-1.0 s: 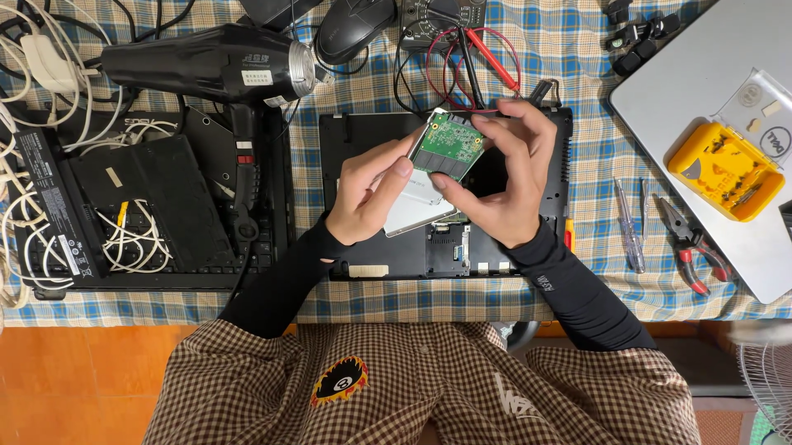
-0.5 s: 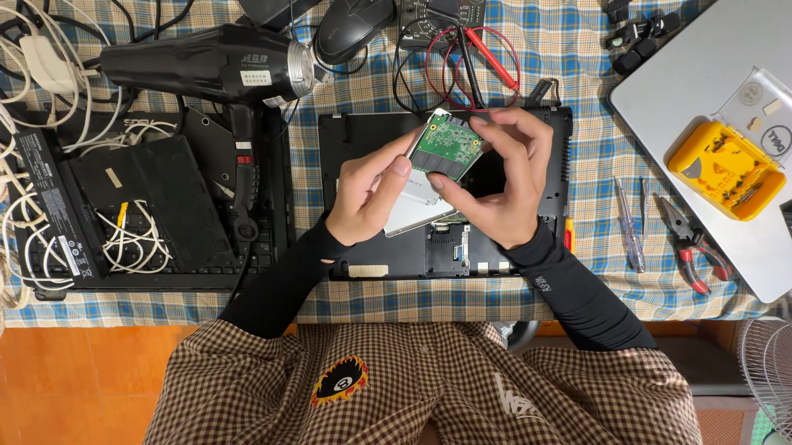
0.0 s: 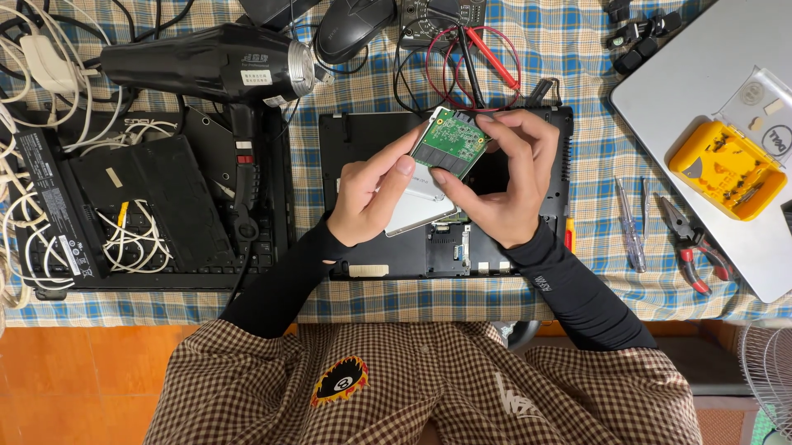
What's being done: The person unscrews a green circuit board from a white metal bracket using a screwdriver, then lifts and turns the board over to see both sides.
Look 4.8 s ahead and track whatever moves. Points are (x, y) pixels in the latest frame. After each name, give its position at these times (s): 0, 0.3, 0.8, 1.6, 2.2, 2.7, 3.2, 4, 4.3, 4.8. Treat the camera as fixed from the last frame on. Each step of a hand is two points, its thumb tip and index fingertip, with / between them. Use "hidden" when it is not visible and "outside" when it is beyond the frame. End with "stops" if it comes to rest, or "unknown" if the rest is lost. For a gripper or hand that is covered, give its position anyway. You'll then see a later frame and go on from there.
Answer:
green circuit board: (452, 138) (449, 139) (448, 139) (446, 140) (451, 154) (449, 153) (447, 152) (451, 144) (439, 178) (469, 214)
white metal bracket: (424, 177) (424, 177) (425, 178) (425, 183) (428, 189) (435, 190) (428, 192) (425, 181) (432, 160) (412, 164)
left hand: (408, 163)/(419, 126) (405, 162)/(417, 125) (418, 170)/(416, 129) (415, 168)/(414, 137) (420, 178)/(415, 150) (421, 180)/(419, 191) (417, 179)/(410, 155) (409, 165)/(407, 110) (410, 155)/(398, 98) (394, 177)/(382, 132)
right hand: (436, 169)/(485, 120) (434, 170)/(481, 120) (433, 170)/(477, 118) (440, 170)/(480, 113) (466, 163)/(477, 155) (465, 180)/(482, 170) (461, 164)/(486, 142) (433, 171)/(469, 127) (458, 182)/(470, 181) (473, 237)/(485, 238)

